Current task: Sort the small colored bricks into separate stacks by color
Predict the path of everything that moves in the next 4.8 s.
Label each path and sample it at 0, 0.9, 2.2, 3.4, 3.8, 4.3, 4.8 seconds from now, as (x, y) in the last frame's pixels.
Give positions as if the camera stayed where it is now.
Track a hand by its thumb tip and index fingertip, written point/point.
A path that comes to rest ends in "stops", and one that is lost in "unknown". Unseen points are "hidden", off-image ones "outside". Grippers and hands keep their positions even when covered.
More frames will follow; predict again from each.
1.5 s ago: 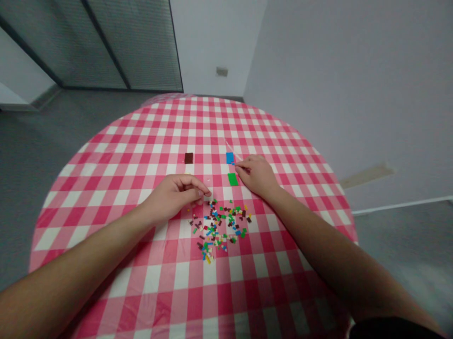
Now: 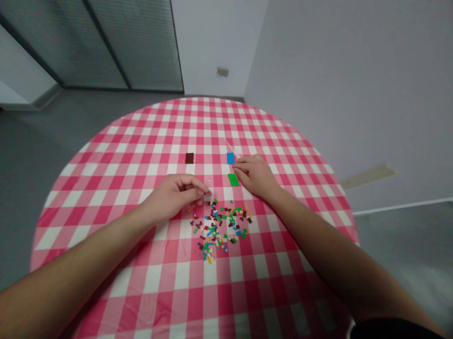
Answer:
left hand: (207, 194)/(209, 194) (207, 195)/(209, 194) (204, 192)/(207, 192) (204, 192)/(207, 192) (204, 192)/(207, 193) (203, 191)/(206, 192) (208, 209)/(214, 217)
right hand: (233, 168)/(228, 169) (234, 168)/(229, 169) (234, 188)/(222, 170) (242, 183)/(227, 169) (240, 180)/(226, 169) (240, 179)/(227, 171) (240, 176)/(231, 171)

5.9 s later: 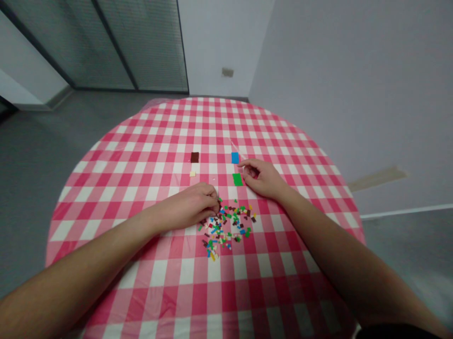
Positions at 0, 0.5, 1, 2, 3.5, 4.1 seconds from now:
small brown brick: (217, 209) (190, 164) stops
left hand: (216, 211)/(217, 217) (190, 165)/(190, 167) (188, 166)/(190, 168) (190, 165)/(189, 167) (191, 162)/(189, 169) (185, 167)/(192, 168)

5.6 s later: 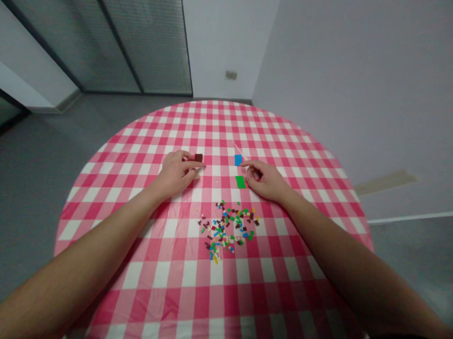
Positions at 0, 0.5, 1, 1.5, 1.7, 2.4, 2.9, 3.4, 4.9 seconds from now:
small brown brick: hidden hidden hidden hidden (218, 204) (218, 204) (216, 204) (211, 190) (197, 167)
left hand: (194, 168)/(203, 167) (195, 170)/(203, 167) (190, 168)/(197, 169) (189, 167)/(197, 168) (189, 167)/(197, 168) (203, 194)/(209, 197) (215, 205)/(218, 208) (207, 189)/(208, 193) (193, 168)/(194, 171)
right hand: (246, 178)/(239, 167) (247, 178)/(239, 167) (246, 178)/(239, 168) (247, 178)/(239, 167) (247, 178)/(239, 168) (246, 179)/(240, 178) (243, 181)/(236, 179) (246, 177)/(238, 170) (247, 179)/(240, 165)

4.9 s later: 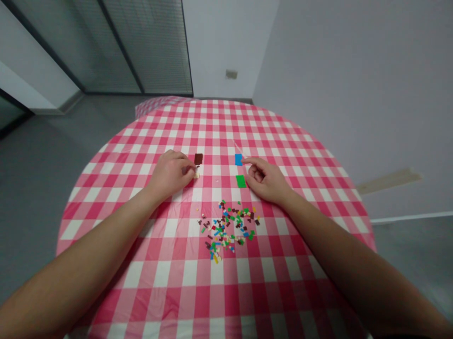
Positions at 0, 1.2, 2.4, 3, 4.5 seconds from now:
left hand: (193, 168)/(194, 171) (194, 171)/(199, 170) (198, 169)/(204, 169) stops

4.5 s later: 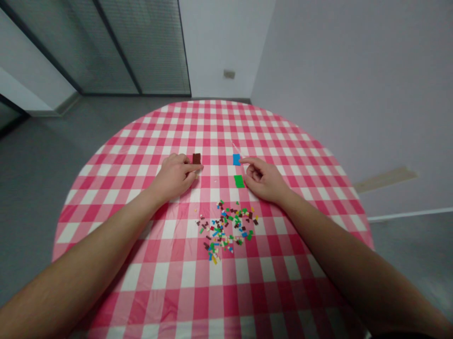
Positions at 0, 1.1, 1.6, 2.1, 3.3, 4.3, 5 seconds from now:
long brown brick: (251, 215) (251, 215) (251, 215) (251, 215) (248, 217) (221, 196) (192, 166)
left hand: (196, 169)/(202, 167) (199, 208)/(202, 219) (205, 223)/(205, 235) (212, 226)/(207, 236) (215, 223)/(215, 226) (220, 196)/(221, 195) (191, 167)/(192, 169)
right hand: (246, 178)/(238, 164) (246, 175)/(243, 168) (246, 176)/(243, 168) (253, 197)/(248, 201) (254, 216)/(258, 216) (221, 196)/(231, 189) (253, 164)/(258, 164)

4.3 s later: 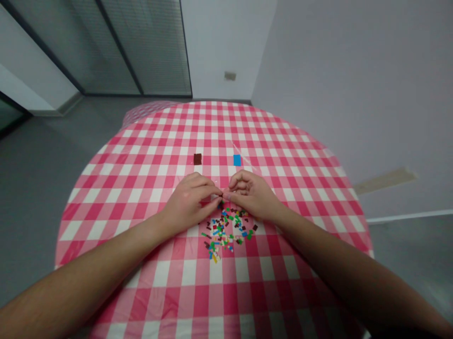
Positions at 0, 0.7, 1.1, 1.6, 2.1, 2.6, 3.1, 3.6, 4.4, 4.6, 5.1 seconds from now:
long brown brick: (222, 196) (193, 166) stops
left hand: (221, 196)/(222, 195) (192, 167)/(193, 169) (190, 168)/(192, 171) (188, 171)/(194, 172) (189, 171)/(197, 170) (189, 171)/(197, 171) (192, 175)/(197, 177) (220, 203)/(224, 206) (220, 209)/(219, 213) stops
right hand: (221, 196)/(232, 189) (254, 165)/(258, 164) stops

